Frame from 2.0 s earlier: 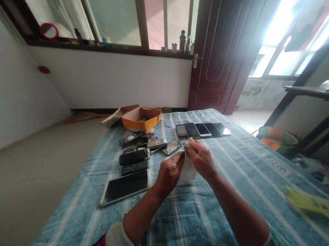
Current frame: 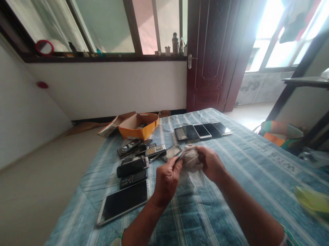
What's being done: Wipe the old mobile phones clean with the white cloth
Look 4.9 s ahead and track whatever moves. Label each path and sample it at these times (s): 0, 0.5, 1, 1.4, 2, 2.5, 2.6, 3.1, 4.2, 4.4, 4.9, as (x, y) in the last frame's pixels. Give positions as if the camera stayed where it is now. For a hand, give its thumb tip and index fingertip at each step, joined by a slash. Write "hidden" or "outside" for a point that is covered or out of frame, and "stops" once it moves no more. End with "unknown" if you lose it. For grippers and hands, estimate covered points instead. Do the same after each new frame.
white cloth: (192, 163) (192, 163) (195, 164) (192, 168) (203, 167) (207, 164) (207, 165) (196, 173) (196, 176) (196, 176) (190, 175)
black smartphone: (179, 156) (181, 155) (181, 156) (181, 158) (192, 168) (192, 180) (193, 182) hidden (201, 201) stops
left hand: (182, 161)/(184, 159) (182, 160)/(184, 158) (182, 161)/(184, 157) (182, 162)/(183, 158) (190, 175)/(192, 167) (196, 199)/(202, 190) (197, 203)/(201, 192) (201, 183)/(185, 165) (190, 176)/(180, 165) (194, 178)/(184, 167) (190, 178)/(183, 166)
right hand: (195, 146)/(191, 150) (194, 154)/(190, 152) (201, 151)/(201, 147) (191, 158)/(192, 155) (205, 156)/(206, 151) (216, 154)/(215, 143) (215, 155)/(213, 144) (202, 161)/(198, 157) (204, 159)/(203, 155) (202, 161)/(201, 154) (194, 170)/(194, 160)

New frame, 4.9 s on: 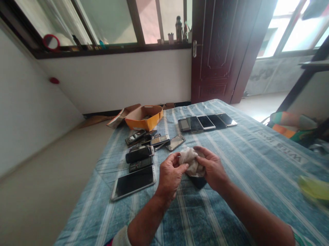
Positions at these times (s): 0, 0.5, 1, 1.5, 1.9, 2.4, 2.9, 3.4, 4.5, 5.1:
white cloth: (191, 161) (192, 164) (192, 166) (194, 162) (192, 163) (191, 166) (193, 168) (199, 160) (207, 153) (192, 161)
black smartphone: (196, 178) (196, 178) (196, 178) (196, 178) (196, 178) (196, 178) (196, 178) (196, 178) (199, 171) (182, 158)
left hand: (191, 164)/(185, 153) (189, 165)/(183, 151) (190, 162)/(186, 152) (189, 163)/(185, 153) (193, 169)/(192, 163) (189, 167)/(191, 164) (190, 160)/(190, 168) (190, 159)/(186, 160) (204, 186)/(205, 163) (196, 170)/(196, 150)
right hand: (195, 156)/(195, 148) (196, 151)/(191, 151) (196, 161)/(193, 153) (200, 160)/(197, 146) (199, 161)/(195, 147) (197, 163)/(192, 162) (194, 165)/(190, 166) (199, 156)/(198, 152) (208, 151)/(204, 149) (199, 165)/(190, 164)

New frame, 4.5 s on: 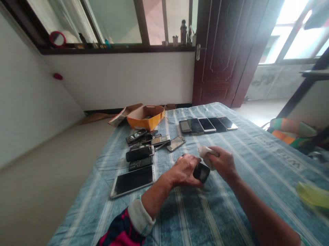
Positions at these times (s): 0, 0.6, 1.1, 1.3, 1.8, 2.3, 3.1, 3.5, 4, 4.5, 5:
white cloth: (207, 155) (193, 161) (183, 157) (176, 157) (177, 150) (183, 142) (175, 146) (176, 144) (176, 144) (183, 143) (188, 139)
black smartphone: (199, 172) (185, 158) (177, 160) (176, 159) (176, 154) (175, 149) hidden hidden hidden (176, 152) (177, 148)
left hand: (203, 187)/(205, 164) (196, 171)/(196, 151) (188, 167)/(188, 153) (186, 163)/(186, 158) (186, 159)/(187, 157) (183, 154)/(188, 151) (182, 153)/(187, 154) (181, 152)/(186, 152) (181, 151)/(187, 149) (183, 153)/(187, 148) (183, 153)/(187, 146)
right hand: (208, 153)/(204, 151) (200, 166)/(191, 164) (189, 161)/(181, 159) (186, 162)/(175, 159) (184, 154)/(174, 152) (189, 148)/(179, 143) (184, 155)/(173, 148) (184, 154)/(174, 146) (185, 153)/(175, 146) (188, 151)/(177, 145) (192, 147)/(182, 142)

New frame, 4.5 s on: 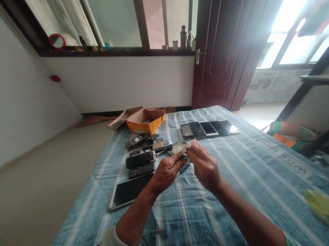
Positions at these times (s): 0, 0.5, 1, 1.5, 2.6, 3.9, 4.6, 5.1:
white cloth: (188, 149) (193, 145) (191, 147) (187, 149) (192, 147) (190, 146) (189, 146) (186, 148)

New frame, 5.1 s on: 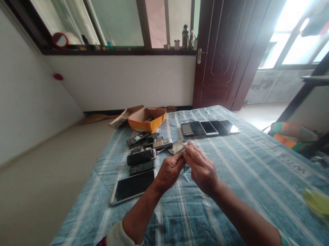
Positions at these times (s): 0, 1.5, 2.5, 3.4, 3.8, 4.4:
white cloth: (186, 146) (192, 145) hidden hidden (196, 139) (195, 141)
right hand: (192, 159)/(181, 151) (195, 156)/(185, 147) (195, 154)/(186, 147) (196, 154)/(186, 146) (200, 150)/(190, 143) (200, 150)/(190, 143)

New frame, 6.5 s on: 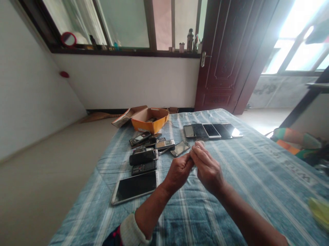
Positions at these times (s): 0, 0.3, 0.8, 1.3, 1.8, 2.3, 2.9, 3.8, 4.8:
white cloth: (200, 143) (200, 142) (200, 157) (201, 158) (200, 159) (200, 158) (199, 158) (199, 158) hidden
right hand: (198, 160)/(188, 151) (203, 154)/(193, 147) (204, 153)/(194, 147) (206, 152)/(195, 146) (203, 153)/(193, 147) (205, 152)/(195, 146) (203, 154)/(194, 146) (203, 153)/(195, 143) (201, 156)/(195, 144)

